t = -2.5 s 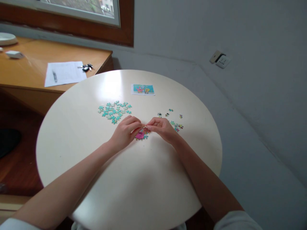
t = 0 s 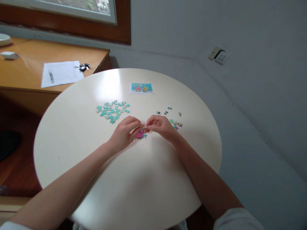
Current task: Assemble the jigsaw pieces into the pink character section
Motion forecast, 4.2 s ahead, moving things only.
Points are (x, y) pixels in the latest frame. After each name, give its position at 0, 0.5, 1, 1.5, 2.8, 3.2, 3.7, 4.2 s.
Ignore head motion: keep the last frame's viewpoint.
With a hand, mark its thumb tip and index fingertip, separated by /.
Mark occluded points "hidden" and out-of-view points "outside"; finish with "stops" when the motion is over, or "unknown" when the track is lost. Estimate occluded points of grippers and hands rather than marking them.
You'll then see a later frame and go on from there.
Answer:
left hand: (143, 127)/(144, 129) (142, 126)/(142, 128) (142, 125)/(139, 131) (143, 121)/(139, 132) (144, 122)/(137, 135) stops
right hand: (146, 128)/(147, 126) (148, 127)/(147, 125) (146, 123)/(146, 121) (147, 121)/(144, 119) (145, 124)/(143, 125) (144, 127)/(143, 126) stops

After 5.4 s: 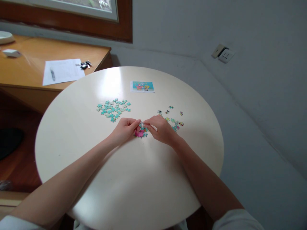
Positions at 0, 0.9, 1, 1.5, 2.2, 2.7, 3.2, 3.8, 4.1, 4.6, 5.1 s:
left hand: (143, 120)/(137, 133) (141, 122)/(134, 130) (140, 123)/(134, 131) (142, 124)/(136, 132) (139, 125)/(136, 131) (138, 125)/(136, 132) (138, 122)/(139, 124) (138, 123)/(139, 125) (138, 124)/(140, 127) (136, 126)/(138, 128) (136, 128)/(138, 130)
right hand: (144, 125)/(143, 127) (146, 124)/(145, 126) (146, 123)/(145, 126) (146, 124)/(145, 126) (146, 123)/(144, 124) (146, 122)/(145, 124) (145, 122)/(146, 124) (146, 122)/(143, 118) (145, 122)/(141, 121) (146, 124)/(141, 123) (145, 124)/(140, 124)

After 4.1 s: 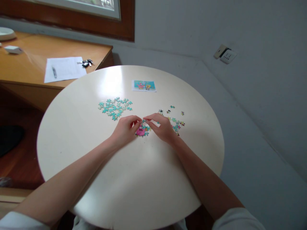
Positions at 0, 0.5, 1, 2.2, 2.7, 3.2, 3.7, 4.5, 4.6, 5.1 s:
left hand: (140, 122)/(142, 126) (137, 125)/(139, 127) (138, 127)/(139, 129) (138, 126)/(142, 128) (138, 127)/(141, 128) (138, 127)/(141, 129) (137, 128)/(140, 129) stops

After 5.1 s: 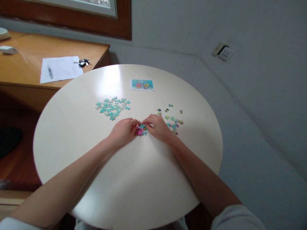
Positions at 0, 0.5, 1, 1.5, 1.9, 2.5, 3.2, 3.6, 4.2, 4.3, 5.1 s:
left hand: (134, 127)/(140, 127) (133, 127)/(140, 127) (133, 127)/(140, 127) (133, 127)/(139, 127) (133, 127)/(140, 127) (134, 126)/(140, 126) (144, 134)/(146, 124) (143, 131)/(145, 122) (139, 123)/(140, 117) (137, 121)/(140, 117) (135, 120)/(138, 118)
right hand: (146, 123)/(141, 125) (149, 121)/(143, 123) (151, 118)/(143, 117) (150, 122)/(142, 123) (150, 122)/(142, 123) (168, 108)/(169, 108) (170, 111)/(174, 115) (170, 112)/(174, 115) (164, 112)/(166, 114) (163, 112)/(165, 114) (163, 118)/(164, 118)

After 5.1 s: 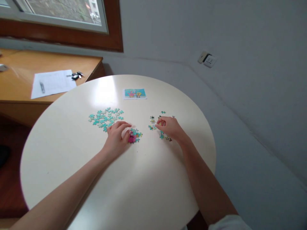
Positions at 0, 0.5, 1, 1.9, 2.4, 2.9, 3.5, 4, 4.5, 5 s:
teal and green jigsaw piece: (155, 128) (155, 128) (155, 128) (155, 128) (154, 126) (143, 129) (137, 116) (134, 65) (122, 52) (116, 47)
left hand: (128, 130)/(132, 128) (128, 129)/(131, 128) (127, 129)/(131, 128) (128, 133)/(132, 128) (128, 133)/(132, 127) (132, 131)/(135, 128) (138, 118)/(139, 115) (137, 71)/(140, 69) (125, 62)/(129, 68) (120, 58)/(125, 68)
right hand: (157, 125)/(158, 126) (155, 128)/(154, 127) (156, 128)/(154, 127) (155, 129)/(154, 126) (155, 129)/(153, 126) (144, 130)/(143, 129) (138, 118)/(140, 115) (133, 71)/(132, 68) (125, 63)/(124, 62) (120, 60)/(118, 55)

